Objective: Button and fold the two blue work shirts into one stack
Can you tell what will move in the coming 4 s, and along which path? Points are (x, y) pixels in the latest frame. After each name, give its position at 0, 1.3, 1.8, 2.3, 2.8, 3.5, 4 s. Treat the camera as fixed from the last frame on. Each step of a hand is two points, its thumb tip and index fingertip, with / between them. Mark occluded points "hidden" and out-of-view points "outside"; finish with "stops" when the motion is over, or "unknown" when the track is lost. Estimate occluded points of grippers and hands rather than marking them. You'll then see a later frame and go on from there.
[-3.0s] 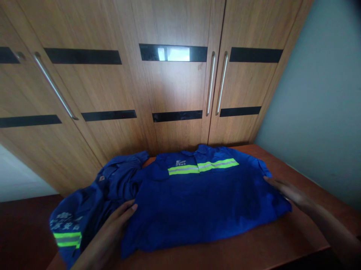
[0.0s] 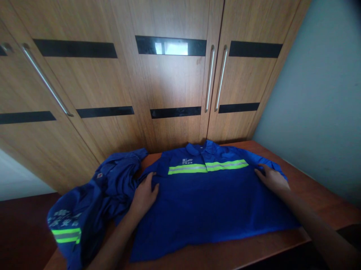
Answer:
left hand: (158, 184)/(157, 172) (140, 227)/(145, 211) (153, 191)/(155, 183) (155, 192)/(159, 182) (199, 231)/(201, 204) (159, 173)/(167, 168) (141, 154)/(146, 153)

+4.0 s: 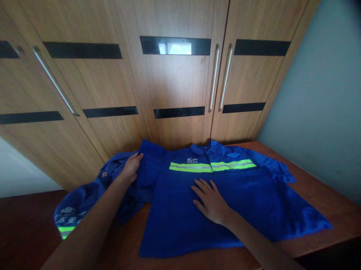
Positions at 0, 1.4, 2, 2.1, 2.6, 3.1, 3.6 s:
left hand: (144, 154)/(149, 153) (186, 198)/(189, 185) (180, 189)/(183, 189) (182, 187)/(185, 187) (170, 187)/(172, 179) (176, 202)/(177, 186) (164, 179)/(165, 172)

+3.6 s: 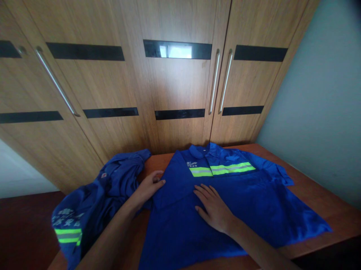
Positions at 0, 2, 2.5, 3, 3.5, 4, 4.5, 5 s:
blue work shirt with reflective stripe: (221, 202) hidden (209, 205) (209, 205) (210, 205) stops
left hand: (165, 180)/(165, 174) (205, 213)/(210, 198) (204, 214)/(211, 198) stops

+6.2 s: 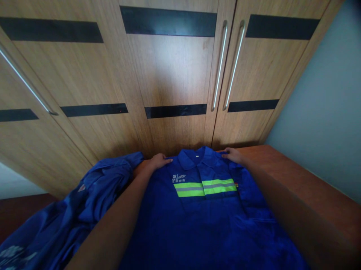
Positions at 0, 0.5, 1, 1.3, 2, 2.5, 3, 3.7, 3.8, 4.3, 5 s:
blue work shirt with reflective stripe: (204, 218) (205, 221) (215, 253) (215, 267) outside (213, 261) (214, 263) (212, 268) (212, 266) (229, 254) (236, 241)
left hand: (173, 161)/(167, 163) (167, 150)/(169, 150) (154, 267)/(163, 267) (144, 260)/(156, 256) outside (184, 259)/(187, 221) (181, 268)/(186, 230) (175, 243)/(175, 212) (173, 241)/(173, 211) (179, 244)/(180, 212) outside/(235, 240)
right hand: (221, 157)/(222, 156) (231, 148)/(229, 147) (285, 234)/(271, 227) (298, 228)/(284, 219) (279, 246)/(262, 230) (235, 217)/(233, 195) (235, 233)/(237, 205) (215, 245)/(214, 213) (212, 239)/(213, 207) (232, 226)/(231, 198) (291, 202)/(280, 198)

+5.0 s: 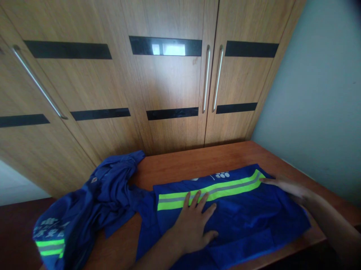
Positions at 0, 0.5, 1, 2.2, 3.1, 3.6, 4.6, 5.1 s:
blue work shirt with reflective stripe: (223, 214) (212, 211) (196, 221) (186, 221) (197, 216) (190, 216) (187, 218) (194, 217)
left hand: (219, 240)/(219, 205) (219, 217)/(219, 192) (175, 192)/(186, 192) (160, 210)/(147, 189) (183, 220)/(191, 204) (163, 226)/(170, 207) (157, 234)/(157, 212) (183, 222)/(186, 199)
right hand: (260, 178)/(255, 178) (209, 179)/(208, 166) (194, 211)/(186, 191) (215, 214)/(203, 202) (220, 212)/(213, 199) (219, 214)/(211, 197) (215, 222)/(209, 202) (214, 224)/(208, 204)

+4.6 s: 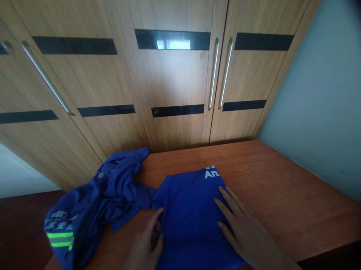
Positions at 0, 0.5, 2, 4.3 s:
blue work shirt with reflective stripe: (193, 216) (200, 216) (202, 208) (244, 162)
blue work shirt with reflective stripe: (97, 201) (97, 201) (97, 201) (112, 194)
left hand: (163, 230)/(163, 209) (188, 220)/(192, 197) (181, 214)/(182, 194) (138, 189)/(130, 177)
right hand: (222, 222)/(215, 201) (221, 224)/(214, 203) (207, 203)/(210, 183) (215, 178)/(218, 169)

